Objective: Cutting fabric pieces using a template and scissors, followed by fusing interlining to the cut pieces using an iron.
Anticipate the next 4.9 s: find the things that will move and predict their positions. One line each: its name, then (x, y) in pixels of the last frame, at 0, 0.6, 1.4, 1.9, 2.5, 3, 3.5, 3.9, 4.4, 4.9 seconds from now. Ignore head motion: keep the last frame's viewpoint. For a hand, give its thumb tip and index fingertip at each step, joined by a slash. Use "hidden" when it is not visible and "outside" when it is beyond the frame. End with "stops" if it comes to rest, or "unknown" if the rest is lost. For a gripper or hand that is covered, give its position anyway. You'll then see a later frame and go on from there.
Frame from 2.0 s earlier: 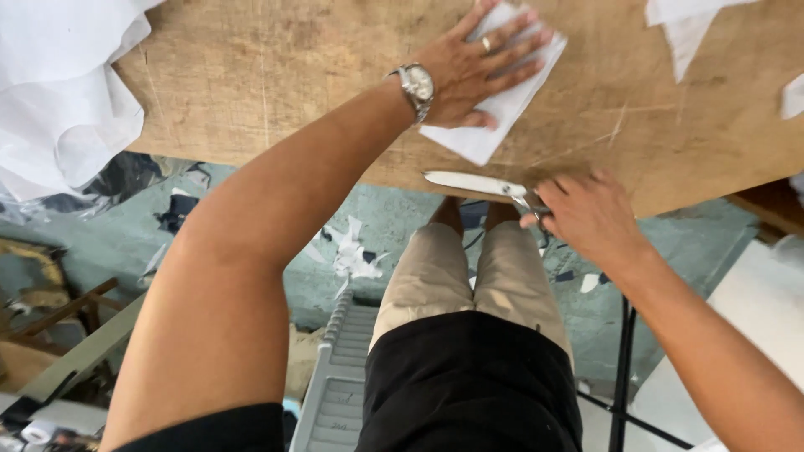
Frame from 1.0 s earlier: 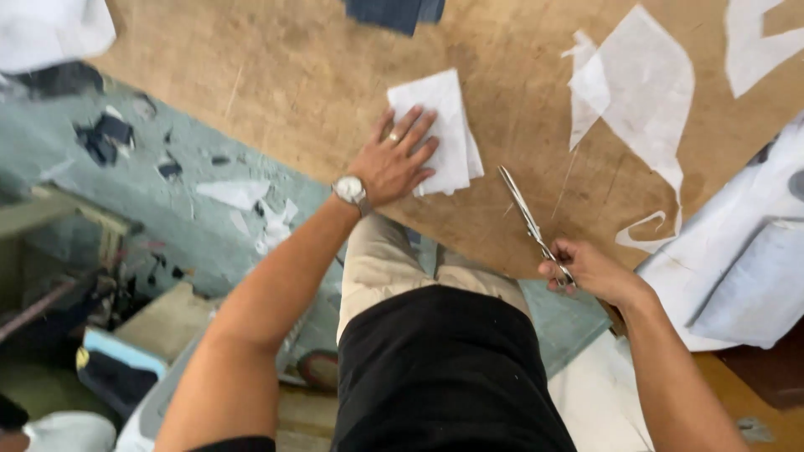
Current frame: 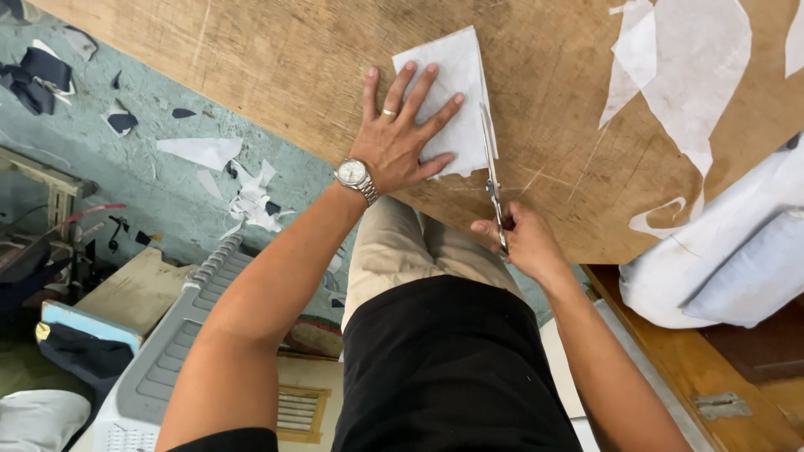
metal tailor scissors: (492, 182) (486, 150) (480, 176) (510, 186) (446, 195) (447, 175) (535, 138) (550, 141) (550, 141) (548, 134)
stack of white interlining pieces: (448, 103) (449, 109) (430, 102) (415, 121) (410, 124) (407, 121) (396, 120) (395, 130) (412, 107) (426, 94)
long white interlining offcut strip: hidden hidden (528, 64) (595, 46) stops
left hand: (459, 156)/(463, 95) (459, 163)/(463, 97) (389, 130)/(417, 116) (400, 114)/(423, 98) (385, 122)/(414, 121) (385, 124)/(414, 122) (397, 91)/(416, 35) (400, 90)/(404, 72) (397, 62)/(402, 13) (406, 133)/(421, 83)
right hand: (470, 224)/(491, 231) (463, 181)/(475, 178) (450, 210)/(469, 225) (479, 216)/(493, 232) (418, 229)/(443, 235) (413, 209)/(444, 222) (500, 177)/(524, 177) (425, 155)/(465, 139) (420, 126)/(428, 129) (503, 175)/(531, 174)

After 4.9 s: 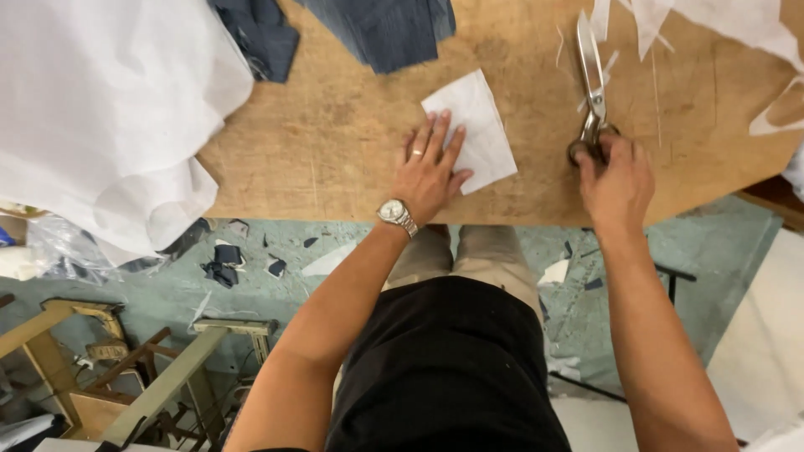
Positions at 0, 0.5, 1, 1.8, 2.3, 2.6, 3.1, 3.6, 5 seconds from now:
metal tailor scissors: (594, 100) (551, 235) (528, 213) (513, 182) (509, 162) (556, 106) (586, 105) (586, 105) hidden
stack of white interlining pieces: (472, 132) (474, 123) (472, 125) (473, 130) (474, 134) (481, 137) (497, 149) (595, 57) outside
left hand: (472, 168)/(464, 127) (473, 171)/(480, 117) (472, 177)/(482, 123) (476, 182)/(483, 125) (478, 185)/(485, 126) (473, 174)/(475, 118) (477, 114)/(475, 96) outside (704, 451)/(702, 442)
right hand: (577, 155)/(604, 140) (549, 272)/(558, 277) (513, 250)/(551, 256) (497, 217)/(526, 226) (486, 195)/(509, 200) (526, 156)/(562, 148) (478, 139)/(506, 81) (597, 63)/(602, 61) outside

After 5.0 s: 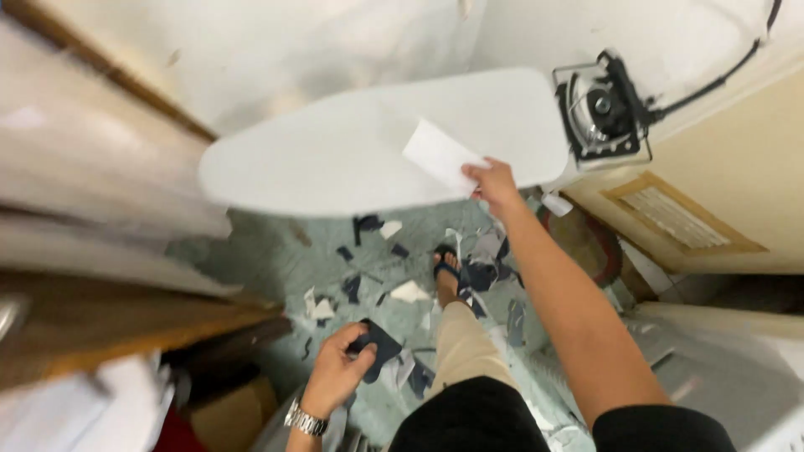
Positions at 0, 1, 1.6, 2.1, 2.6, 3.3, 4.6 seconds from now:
stack of white interlining pieces: (443, 157) (465, 147) (465, 147) (474, 147) (506, 121) (500, 97) (500, 97)
dark fabric rectangle with clipped corner: (374, 348) hidden (326, 121) (326, 121) (326, 121) (337, 117) (326, 132)
dark fabric rectangle: (377, 348) (357, 171) (356, 141) (407, 137) (390, 86) (415, 137) (429, 116)
left hand: (372, 342)/(372, 333) (320, 170)/(318, 165) (329, 118)/(335, 123) (417, 168)/(417, 144) (386, 96)/(382, 95) (362, 159)/(354, 141) (370, 179)/(359, 154)
right hand: (463, 161)/(473, 156) (534, 119)/(544, 98) (377, 150)/(378, 148) (481, 148)/(496, 143) (516, 119)/(531, 107) (431, 161)/(425, 150) (423, 137)/(430, 109)

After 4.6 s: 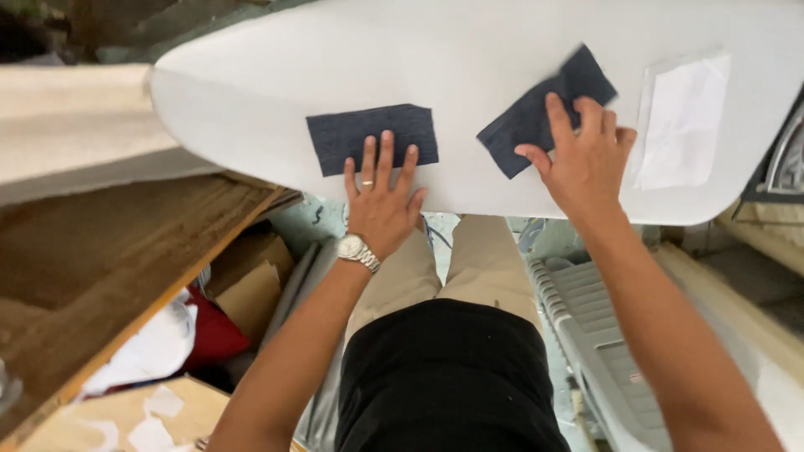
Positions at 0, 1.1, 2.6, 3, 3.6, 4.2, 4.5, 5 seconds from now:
dark fabric rectangle with clipped corner: (372, 137) (388, 135) (350, 169) stops
dark fabric rectangle: (546, 110) (516, 116) hidden hidden hidden hidden hidden hidden
left hand: (424, 188)/(416, 147) (442, 170)/(424, 132) (414, 416)/(419, 412) (427, 449)/(437, 446) outside outside outside outside
right hand: (523, 146)/(554, 99) (528, 153)/(527, 130) unknown

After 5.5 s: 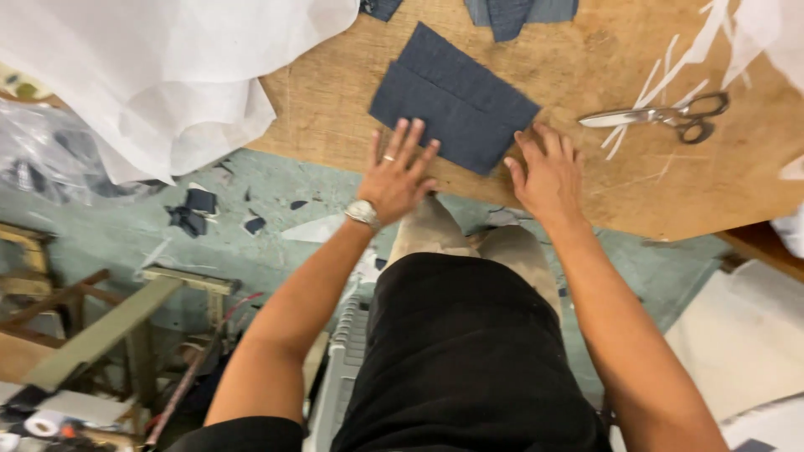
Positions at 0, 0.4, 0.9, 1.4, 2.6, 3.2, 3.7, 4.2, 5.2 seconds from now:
large dark fabric piece: (452, 100) (443, 98) (455, 79) stops
left hand: (435, 181)/(438, 141) (478, 212)/(483, 172) (573, 321)/(606, 302) (707, 420)/(727, 411) outside outside outside outside outside
right hand: (508, 161)/(518, 135) (538, 282)/(544, 273) (568, 411)/(562, 403) outside outside outside outside outside outside

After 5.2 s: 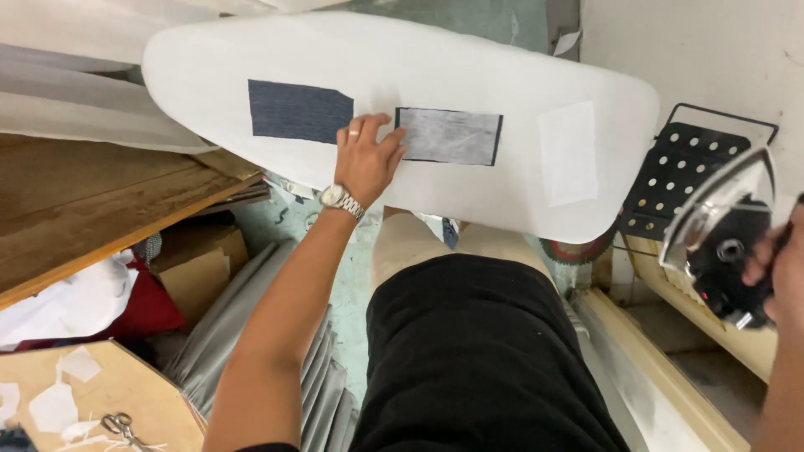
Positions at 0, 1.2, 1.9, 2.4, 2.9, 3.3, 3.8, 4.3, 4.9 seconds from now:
single white interlining sheet: (448, 137) hidden hidden (417, 114) (420, 109) (420, 87) (420, 87) hidden hidden
black and silver steam iron: (731, 245) (451, 131) (434, 123) (491, 132) (492, 134) (483, 126) (447, 139) (451, 121) (441, 120)
left hand: (403, 145)/(402, 132) (344, 131)/(326, 99) (315, 142)/(286, 117) (418, 130)/(414, 97) (397, 135)/(403, 102) (342, 148)/(336, 120) (334, 119)/(319, 95) stops
right hand: (795, 206)/(769, 234) (398, 153)/(451, 146) (379, 143)/(427, 127) (463, 127)/(507, 146) (452, 127)/(486, 143) (432, 132)/(467, 142) (393, 166)/(438, 151) (402, 152)/(447, 134) (396, 143)/(444, 132)

